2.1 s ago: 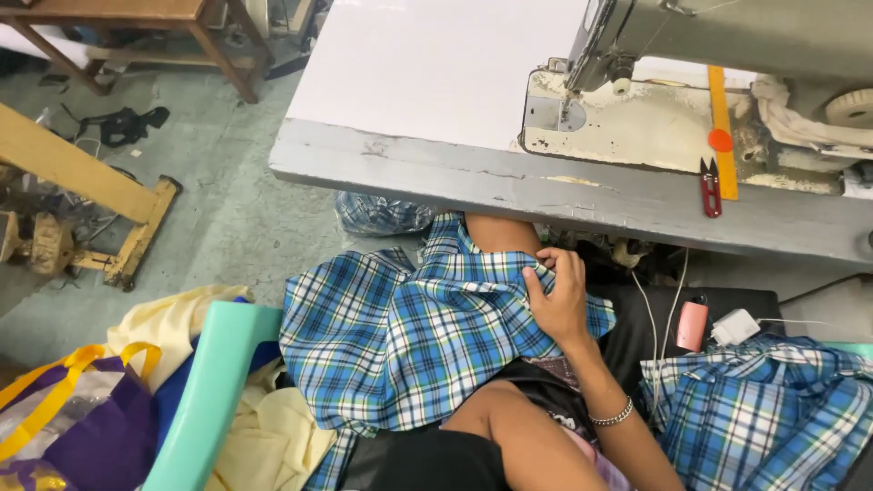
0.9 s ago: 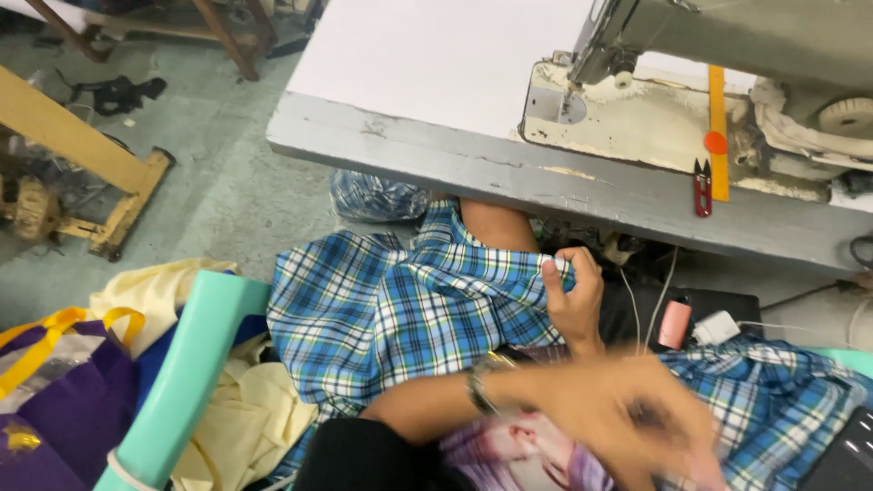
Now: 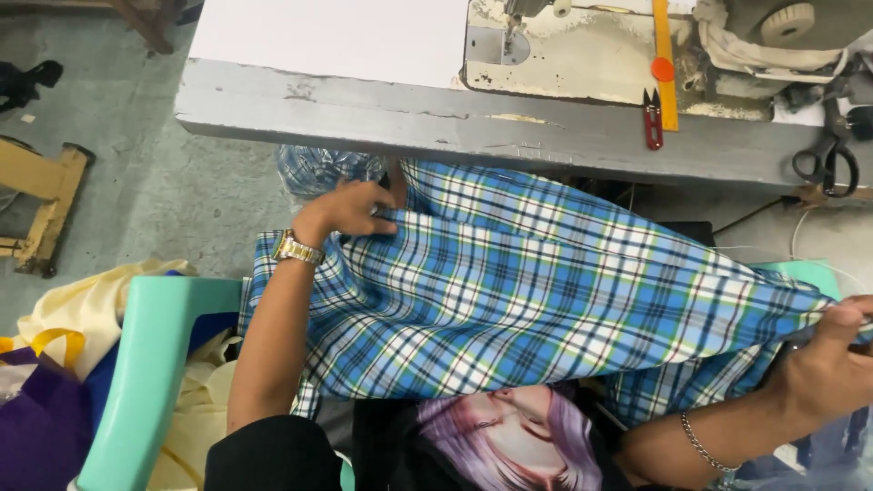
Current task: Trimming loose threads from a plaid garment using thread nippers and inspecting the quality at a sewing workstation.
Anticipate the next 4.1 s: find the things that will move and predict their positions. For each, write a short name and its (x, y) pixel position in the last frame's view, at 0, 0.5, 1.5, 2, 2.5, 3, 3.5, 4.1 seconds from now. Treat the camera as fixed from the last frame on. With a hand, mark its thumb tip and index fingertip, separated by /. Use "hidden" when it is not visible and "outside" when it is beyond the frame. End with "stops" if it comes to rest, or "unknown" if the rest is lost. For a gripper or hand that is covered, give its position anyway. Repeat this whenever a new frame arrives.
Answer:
blue plaid garment: (505, 286) (410, 280) (428, 321) (414, 333) (395, 342) (424, 337) (445, 334) (416, 394)
left hand: (398, 229)/(394, 224) (566, 374)/(571, 385) (381, 284)/(388, 279) (309, 238)/(309, 249) (187, 462)/(233, 424) (362, 227)/(377, 205) (495, 306)/(469, 321) (444, 360)/(414, 335)
right hand: (844, 297)/(829, 310) (612, 250)/(579, 243) (387, 444)/(397, 422) (393, 393)/(368, 390) (429, 266)/(444, 230) (567, 338)/(553, 337) (520, 356)/(550, 366) (508, 350)/(498, 262)

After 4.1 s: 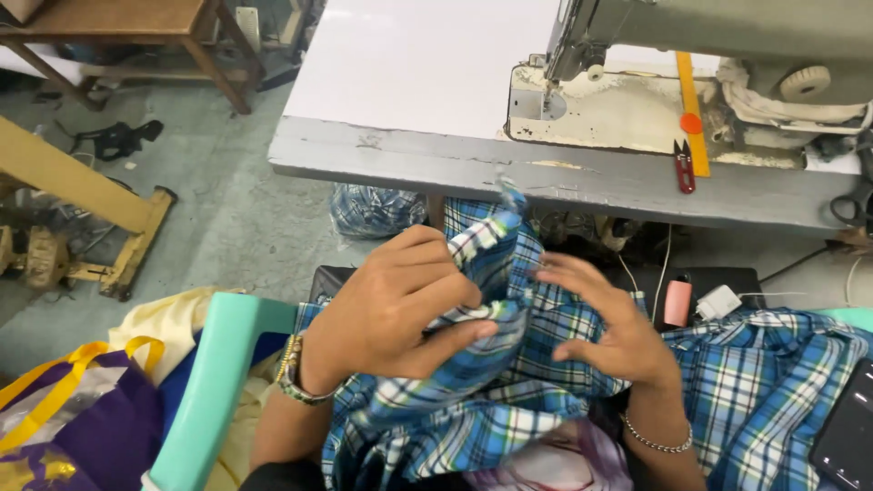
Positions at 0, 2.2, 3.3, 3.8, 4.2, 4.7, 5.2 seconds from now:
blue plaid garment: (471, 355) (294, 228) (451, 180) (452, 173) (447, 185) (451, 186) (443, 198)
left hand: (495, 325)/(470, 309) (152, 135)/(148, 117) (350, 77)/(351, 73) (356, 81)/(339, 99) (352, 90)/(351, 92) (353, 89)/(353, 90) (360, 90)/(357, 91)
right hand: (545, 354)/(536, 275) (516, 235)/(503, 232) (589, 182)/(592, 193) (590, 175)/(602, 188) (582, 189)/(597, 199) (584, 189)/(594, 202) (571, 212)/(584, 216)

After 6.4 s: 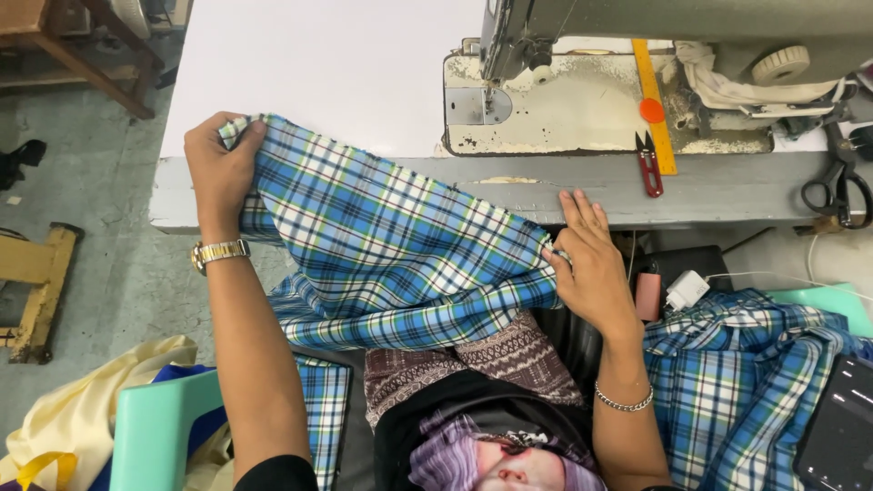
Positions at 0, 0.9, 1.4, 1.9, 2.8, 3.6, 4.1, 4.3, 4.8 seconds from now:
blue plaid garment: (389, 245) (392, 255) (392, 257) (391, 256) (391, 254) (375, 258) (378, 264) (377, 267) (387, 266)

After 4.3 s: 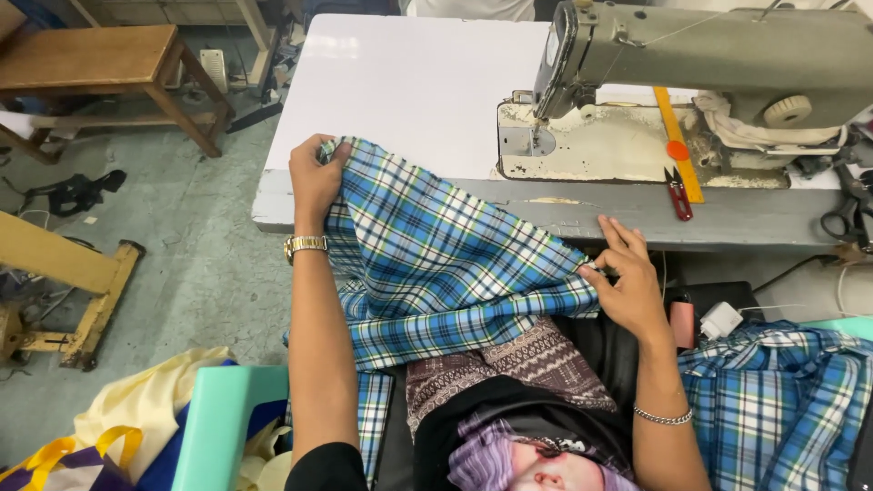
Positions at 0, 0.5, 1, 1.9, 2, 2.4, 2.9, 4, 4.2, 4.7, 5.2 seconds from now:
blue plaid garment: (436, 266) (445, 265) (442, 280) (438, 311) (430, 307) (296, 232) (380, 183) (416, 224) (413, 239) (402, 241) (406, 237)
left hand: (349, 149)/(345, 147) (348, 149)/(346, 148) (313, 186)/(308, 185) (257, 260)/(259, 255) (252, 251)/(250, 254) (47, 90)/(40, 84) (339, 1)/(340, 2) unknown
right hand: (579, 268)/(596, 275) (578, 270)/(596, 273) (567, 290)/(574, 291) (666, 257)/(659, 252) (607, 266)/(599, 258) (473, 270)/(471, 282) (480, 345)/(500, 348) (544, 385)/(563, 380) (548, 390)/(554, 391) (582, 275)/(571, 273) (559, 270)/(570, 279)

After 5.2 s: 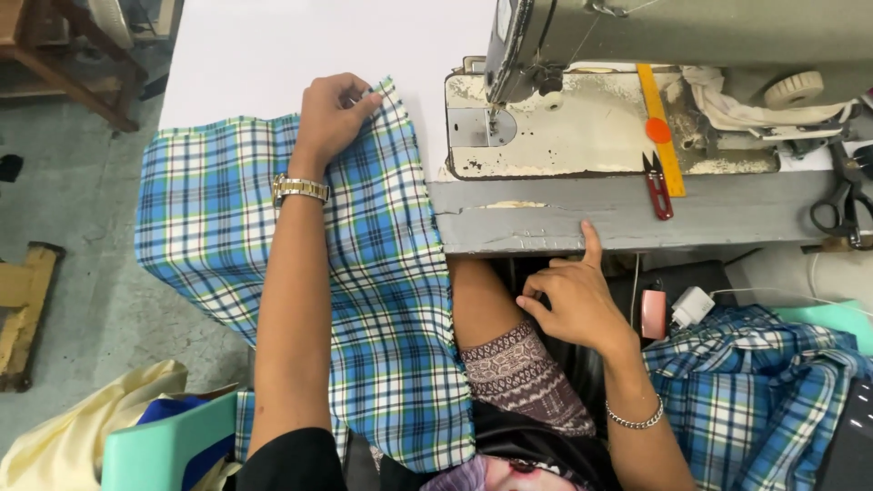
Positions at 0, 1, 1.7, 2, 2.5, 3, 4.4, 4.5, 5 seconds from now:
blue plaid garment: (341, 266) (336, 269) (330, 268) (333, 268) (338, 269) (326, 311) outside outside (413, 476)
left hand: (381, 93)/(372, 106) (375, 101)/(368, 103) (376, 95)/(367, 100) (375, 96)/(367, 99) (336, 82)/(333, 90) (262, 105)/(258, 106) outside outside outside
right hand: (519, 298)/(532, 306) (518, 286)/(521, 292) (827, 240)/(804, 217) (844, 229)/(817, 199) (681, 283)/(658, 285) (442, 365)/(468, 302) outside (734, 357)/(751, 391) (668, 381)/(665, 391)

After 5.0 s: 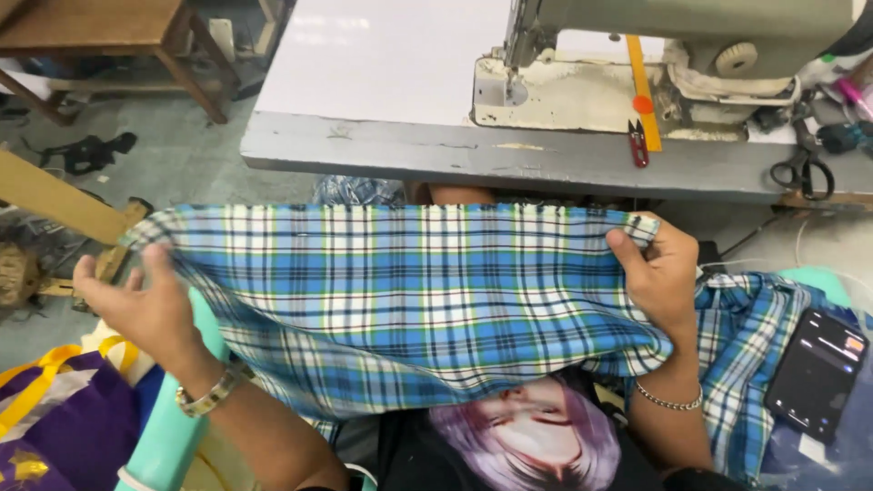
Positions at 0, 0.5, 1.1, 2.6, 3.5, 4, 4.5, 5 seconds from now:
blue plaid garment: (416, 300) (427, 316) (420, 323) (408, 336) (406, 330) (455, 313) (496, 305) (482, 300)
left hand: (165, 249)/(86, 260) (539, 262)/(528, 266) (523, 279)/(509, 289) (528, 327)/(542, 331) (495, 334)/(497, 299) (498, 237)/(489, 230) (620, 255)/(586, 263) (584, 263)/(575, 269)
right hand: (613, 228)/(613, 242) (610, 247)/(577, 237) (561, 232)/(535, 226) (620, 207)/(619, 216) (434, 241)/(420, 222) (478, 205)/(470, 214) (641, 266)/(656, 216) (678, 228)/(721, 182)

